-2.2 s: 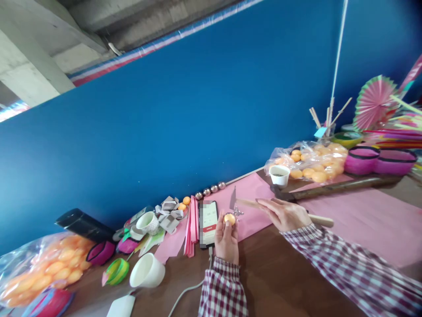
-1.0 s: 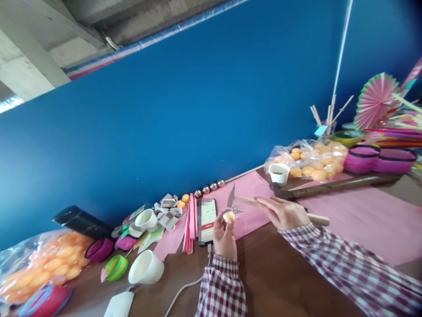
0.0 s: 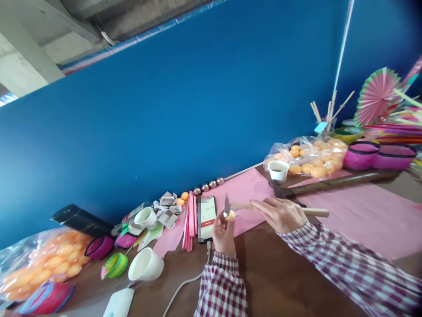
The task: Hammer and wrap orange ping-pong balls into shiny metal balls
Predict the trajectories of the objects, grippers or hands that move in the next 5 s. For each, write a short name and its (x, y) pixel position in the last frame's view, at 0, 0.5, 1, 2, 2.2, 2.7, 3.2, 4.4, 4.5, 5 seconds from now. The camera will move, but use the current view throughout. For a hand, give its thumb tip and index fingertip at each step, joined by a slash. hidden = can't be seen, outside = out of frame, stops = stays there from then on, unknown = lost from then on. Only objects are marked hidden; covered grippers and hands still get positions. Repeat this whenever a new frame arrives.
left hand: (233, 217)/(224, 207) (234, 218)/(225, 209) (236, 218)/(228, 209) (231, 217)/(224, 208) (229, 217)/(223, 208) (227, 216)/(223, 208) (225, 217)/(223, 211) stops

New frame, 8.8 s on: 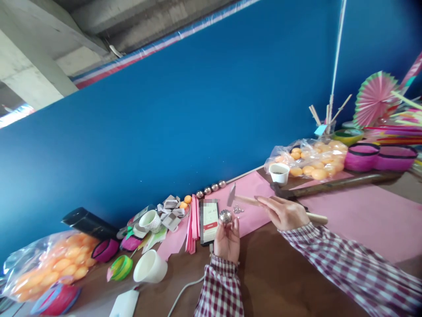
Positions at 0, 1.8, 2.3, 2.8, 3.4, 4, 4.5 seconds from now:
small wooden-handled hammer: (272, 207) (286, 192) stops
orange ping-pong ball partly covered in metal tacks: (226, 217) (255, 230) (239, 226) (237, 226) (233, 220) (237, 219) (238, 220)
left hand: (223, 220)/(224, 217) (256, 230)/(253, 221) (236, 225)/(237, 221) (233, 225)/(234, 223) (230, 223)/(228, 215) (239, 223)/(232, 213) (239, 223)/(233, 212)

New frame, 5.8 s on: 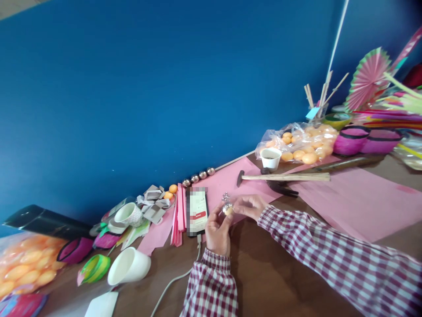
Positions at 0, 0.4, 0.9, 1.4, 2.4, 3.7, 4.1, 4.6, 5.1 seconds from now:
right hand: (233, 209)/(235, 210) (234, 209)/(235, 211) (233, 210)/(235, 212) (234, 211)/(235, 207) (233, 210)/(229, 203) (231, 216)/(228, 206) (232, 217)/(225, 207) stops

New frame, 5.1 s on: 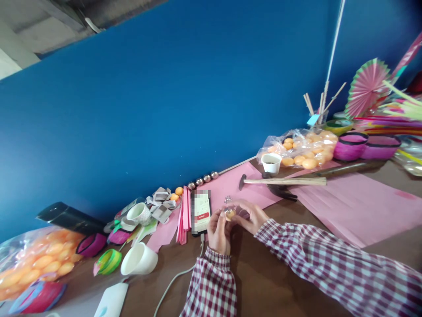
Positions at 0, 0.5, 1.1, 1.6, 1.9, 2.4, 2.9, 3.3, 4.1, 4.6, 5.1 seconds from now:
orange ping-pong ball partly covered in metal tacks: (229, 213) (230, 212) (232, 211) (232, 212) (232, 212) (237, 220) stops
left hand: (225, 212)/(224, 209) (227, 212)/(226, 207) (235, 215)/(230, 204) (236, 216)/(229, 205) (235, 214)/(229, 205) (238, 218)/(238, 211) (235, 216)/(237, 210) stops
right hand: (234, 217)/(226, 206) (234, 220)/(225, 205) (238, 216)/(228, 204) (239, 218)/(226, 204) (242, 215)/(230, 195) (230, 196)/(228, 198) stops

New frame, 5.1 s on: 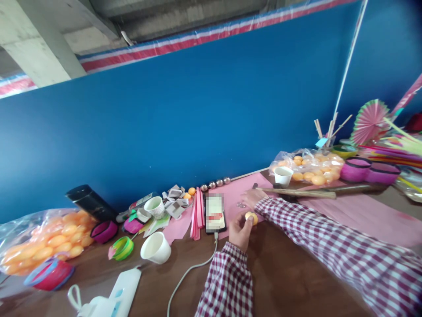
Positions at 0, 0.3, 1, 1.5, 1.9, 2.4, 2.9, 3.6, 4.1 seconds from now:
right hand: (243, 200)/(243, 201) (244, 201)/(244, 203) (243, 201)/(243, 201) (246, 203)/(247, 204) (251, 206)/(250, 206) (251, 207)/(251, 209) stops

